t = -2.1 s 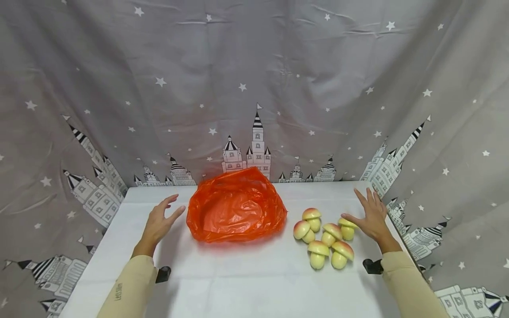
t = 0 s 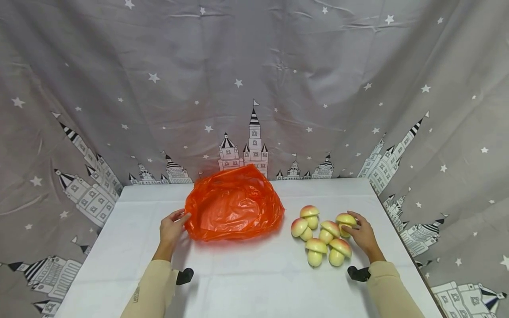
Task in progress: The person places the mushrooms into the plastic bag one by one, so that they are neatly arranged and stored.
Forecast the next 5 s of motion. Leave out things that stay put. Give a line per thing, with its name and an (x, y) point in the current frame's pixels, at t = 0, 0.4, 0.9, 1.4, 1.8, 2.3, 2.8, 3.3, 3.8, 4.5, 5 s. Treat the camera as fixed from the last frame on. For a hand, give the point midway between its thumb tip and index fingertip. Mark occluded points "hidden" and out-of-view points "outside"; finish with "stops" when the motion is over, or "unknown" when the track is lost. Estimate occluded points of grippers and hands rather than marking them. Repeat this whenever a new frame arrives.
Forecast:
yellow toy mushroom with a red-tinged cap: (346, 224) (347, 224) (346, 224) (346, 223) (349, 220) (347, 212) (334, 204) (319, 197) (306, 194) (283, 187) (264, 186)
right hand: (335, 218) (337, 219) (336, 218) (337, 218) (340, 214) (338, 206) (325, 198) (310, 192) (297, 189) (275, 183) (256, 181)

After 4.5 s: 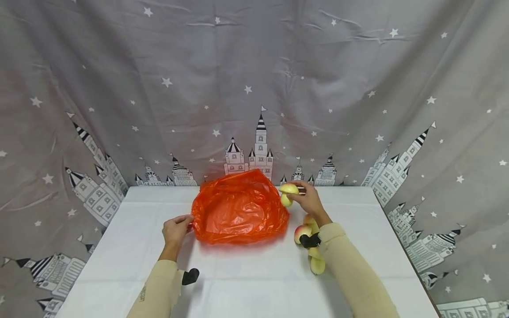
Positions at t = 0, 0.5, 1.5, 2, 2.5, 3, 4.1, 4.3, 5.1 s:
yellow toy mushroom with a red-tinged cap: (288, 193) (270, 191) (241, 192) (231, 198) (228, 202) stops
right hand: (279, 188) (261, 186) (232, 187) (223, 193) (221, 197) (219, 199) (233, 196) (239, 197) (273, 206)

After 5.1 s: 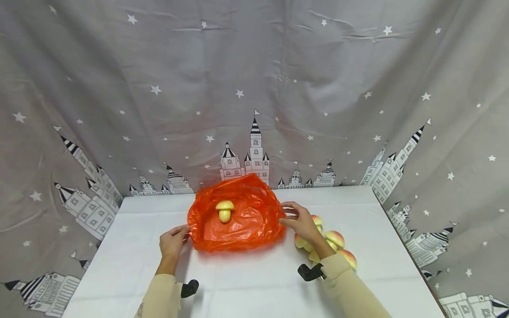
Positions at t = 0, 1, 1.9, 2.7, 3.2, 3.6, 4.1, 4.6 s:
yellow toy mushroom with a red-tinged cap: (333, 240) (333, 240) (333, 241) (332, 239) (332, 231) (329, 222) (317, 216) (301, 210)
right hand: (271, 212) (318, 219) (323, 236) (322, 234) (322, 224) (320, 216) (307, 209) (291, 204)

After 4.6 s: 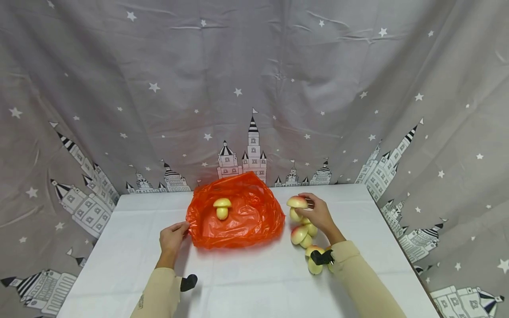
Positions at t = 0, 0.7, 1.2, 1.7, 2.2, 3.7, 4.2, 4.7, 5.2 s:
yellow toy mushroom with a red-tinged cap: (297, 208) (277, 204) (266, 202) (254, 201) (247, 199) (236, 206) stops
right hand: (288, 202) (268, 199) (257, 197) (245, 196) (238, 195) (227, 201) (227, 200) (229, 198) (236, 200)

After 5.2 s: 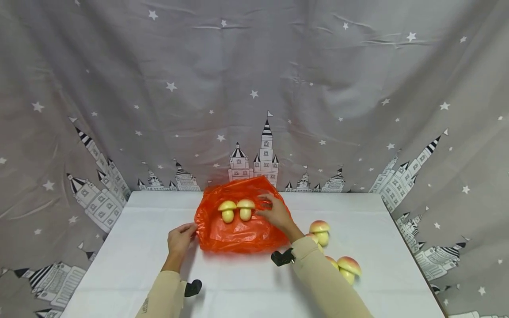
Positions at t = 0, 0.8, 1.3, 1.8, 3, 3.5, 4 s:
yellow toy mushroom with a red-tinged cap: (321, 231) (321, 231) (321, 231) (320, 230) (322, 226) (319, 219) (310, 214)
right hand: (247, 204) (289, 213) (311, 218) (310, 224) (313, 220) (310, 213) (302, 209)

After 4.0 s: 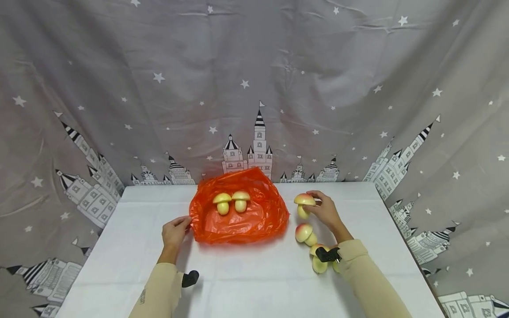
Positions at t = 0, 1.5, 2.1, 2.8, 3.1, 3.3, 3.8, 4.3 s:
yellow toy mushroom with a red-tinged cap: (304, 204) (264, 200) (256, 198) stops
right hand: (296, 199) (256, 193) (249, 192) stops

